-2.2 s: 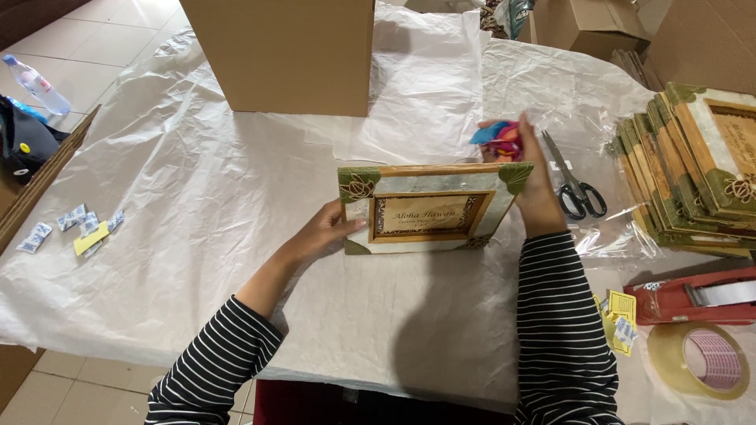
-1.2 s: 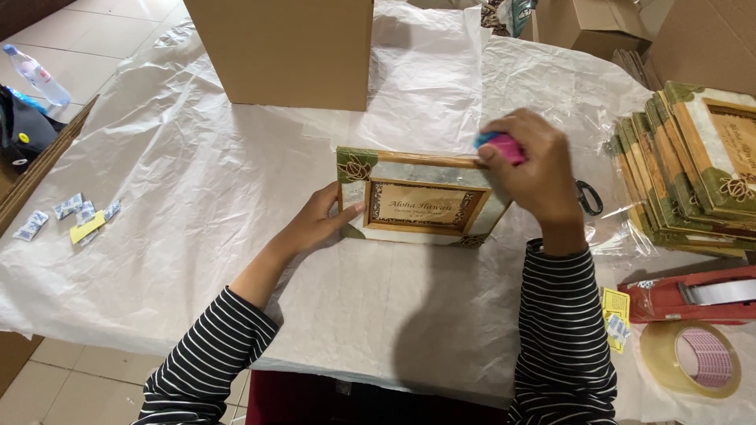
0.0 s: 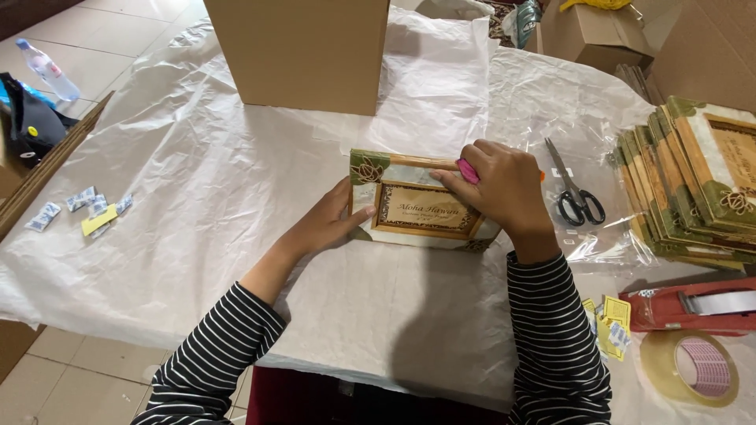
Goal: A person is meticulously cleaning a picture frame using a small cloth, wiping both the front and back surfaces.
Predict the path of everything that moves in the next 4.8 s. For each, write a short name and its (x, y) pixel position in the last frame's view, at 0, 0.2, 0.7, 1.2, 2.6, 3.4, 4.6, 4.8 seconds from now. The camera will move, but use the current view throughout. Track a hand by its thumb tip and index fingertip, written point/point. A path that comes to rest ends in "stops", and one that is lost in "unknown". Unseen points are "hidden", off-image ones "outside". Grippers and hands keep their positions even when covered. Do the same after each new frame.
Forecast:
Aloha Hawaii picture frame: (426, 203) (427, 204) (425, 202) (443, 214) (449, 270) (429, 265) (433, 197) (423, 214)
small pink and blue cloth: (468, 170) (469, 170) (468, 168) (511, 179) (512, 194) (480, 199) (487, 153) (478, 164)
left hand: (377, 215)/(381, 183) (383, 225)/(389, 192) (378, 234)/(374, 187) (331, 214)/(370, 176) (386, 318)/(405, 278) (372, 268)/(393, 233) (359, 179)/(371, 184) (349, 181)/(370, 185)
right hand: (437, 176)/(469, 173) (436, 173)/(471, 173) (435, 173)/(469, 172) (480, 186)/(510, 175) (532, 236)/(507, 195) (488, 231)/(478, 200) (469, 133)/(490, 165) (460, 146)/(476, 178)

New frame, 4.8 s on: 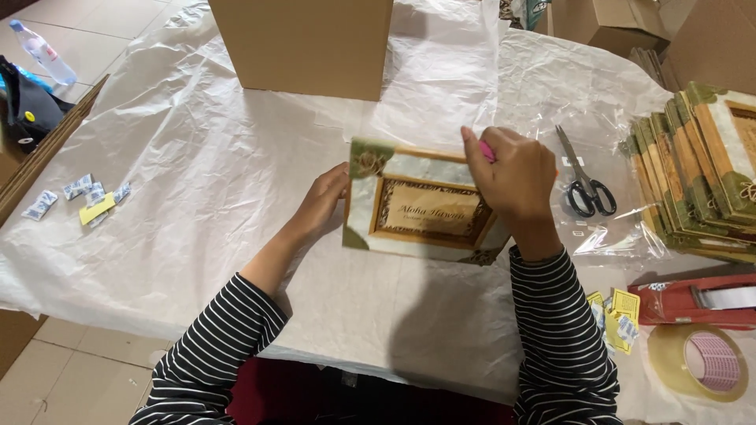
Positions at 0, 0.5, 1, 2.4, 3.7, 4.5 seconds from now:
small pink and blue cloth: (487, 151) (470, 156) (473, 159) (487, 157) hidden (517, 157)
left hand: (352, 169)/(374, 172) (353, 174)/(380, 169) (349, 166)/(374, 166) (346, 185)/(368, 176) (387, 210)/(377, 201) (386, 211)/(376, 189)
right hand: (469, 132)/(484, 166) (451, 137)/(468, 166) (451, 150)/(465, 162) (457, 155)/(480, 162) (452, 151)/(475, 175) (507, 129)/(521, 164)

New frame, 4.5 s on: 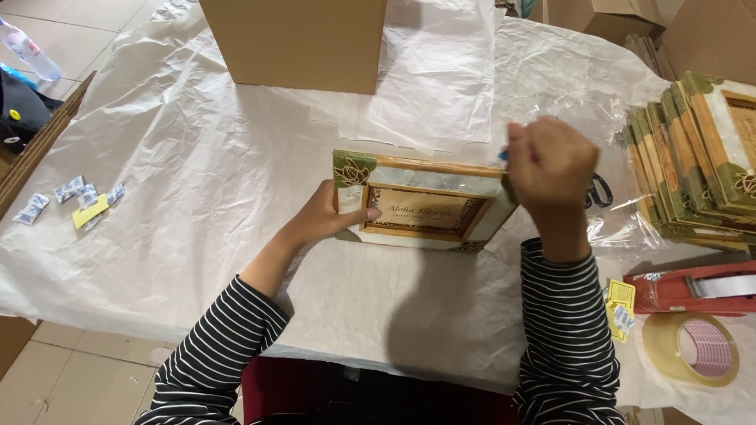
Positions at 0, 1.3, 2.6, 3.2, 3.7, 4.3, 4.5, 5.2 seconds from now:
Aloha Hawaii picture frame: (422, 202) (435, 227) (419, 196) (423, 164) (404, 165) (420, 195) stops
small pink and blue cloth: (515, 155) (562, 209) (564, 161) (556, 151) (524, 144) (533, 132) (552, 121) (491, 149)
left hand: (385, 211)/(374, 188) (360, 207)/(365, 215) (384, 223)/(377, 197) (378, 191)/(373, 181) (374, 161)/(351, 169) (384, 183)/(364, 214) (386, 186)/(364, 213) (376, 183)/(356, 206)
right hand: (505, 127)/(519, 162) (527, 224)/(531, 175) (523, 166)/(519, 145) (528, 127)/(521, 139) (502, 143)/(497, 146) (518, 147)/(516, 134) (532, 105)/(538, 99) (475, 134)/(495, 152)

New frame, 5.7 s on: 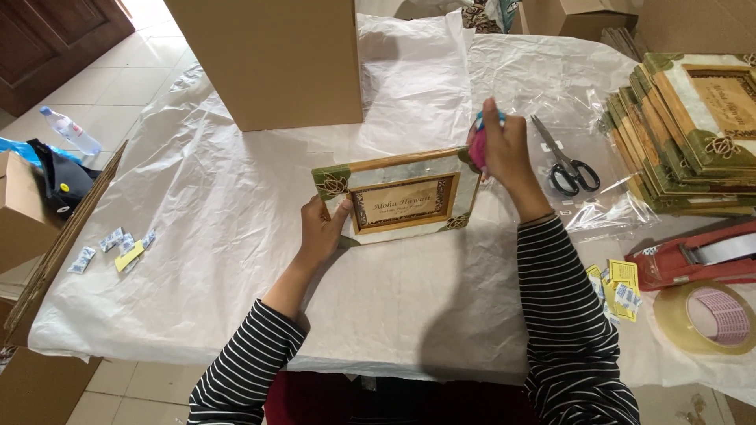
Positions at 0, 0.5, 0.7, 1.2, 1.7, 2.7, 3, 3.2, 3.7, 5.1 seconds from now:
small pink and blue cloth: (482, 139) (472, 146) (479, 136) (446, 149) (446, 150) (437, 151) (440, 150) (444, 145) (433, 152) (411, 171)
left hand: (354, 196)/(346, 212) (355, 198)/(344, 216) (355, 197)/(345, 215) (353, 196)/(344, 214) (351, 198)/(347, 210) (354, 195)/(349, 213) (351, 197)/(347, 215) (351, 196)/(345, 216) (351, 196)/(350, 209) (361, 210)/(345, 196)
right hand: (494, 101)/(470, 148) (466, 117)/(472, 158) (482, 108)/(463, 132) (429, 140)/(446, 152) (432, 143)/(450, 157) (421, 147)/(438, 156) (425, 144)/(441, 155) (427, 139)/(440, 144) (417, 150)/(433, 152) (397, 166)/(413, 163)

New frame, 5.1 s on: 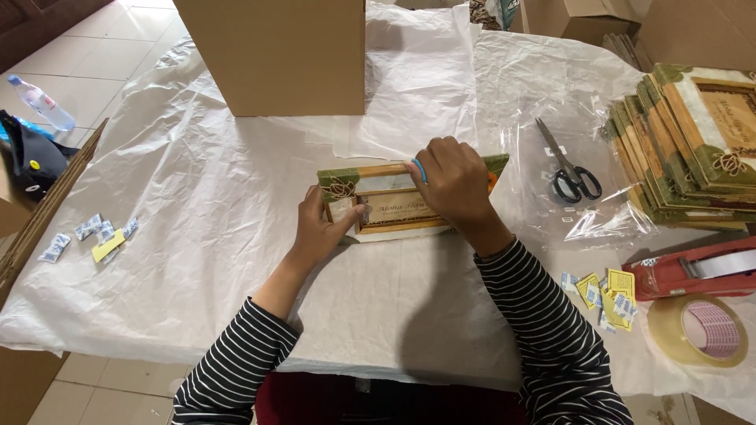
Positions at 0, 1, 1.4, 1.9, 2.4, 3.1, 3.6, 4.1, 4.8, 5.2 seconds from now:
small pink and blue cloth: (421, 170) (470, 143) (502, 144) (467, 156) (456, 153) (401, 183) (426, 173) (440, 158) (477, 138) (482, 137)
right hand: (407, 164)/(422, 162) (455, 127)/(465, 165) (512, 105)/(487, 143) (454, 144)/(472, 166) (450, 140)/(471, 158) (393, 186)/(408, 172) (423, 161)/(432, 158) (434, 142)/(445, 157) (483, 117)/(487, 152) (482, 115)/(488, 149)

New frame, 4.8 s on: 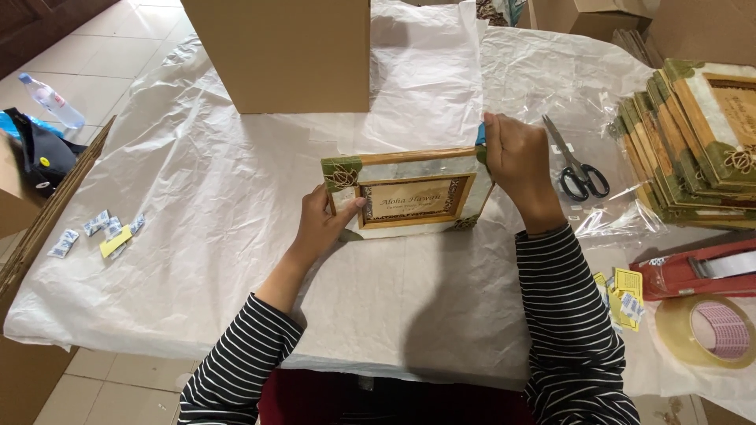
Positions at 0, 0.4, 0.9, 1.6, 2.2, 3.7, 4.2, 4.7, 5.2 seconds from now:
small pink and blue cloth: (482, 135) (487, 134) (485, 134) (508, 123) (490, 132) (482, 142) (524, 120) (449, 154) (419, 151)
left hand: (371, 203)/(358, 193) (371, 203)/(360, 194) (375, 200)/(371, 196) (379, 189)/(379, 195) (361, 195)/(369, 196) (369, 214)/(371, 198) (370, 214)/(374, 195) (387, 217)/(385, 214) (376, 228)/(374, 218)
right hand: (488, 114)/(492, 150) (487, 111)/(493, 147) (482, 113)/(486, 142) (506, 101)/(505, 119) (468, 119)/(490, 147) (465, 131)/(497, 161) (519, 108)/(521, 109) (451, 162)/(449, 151) (424, 160)/(417, 152)

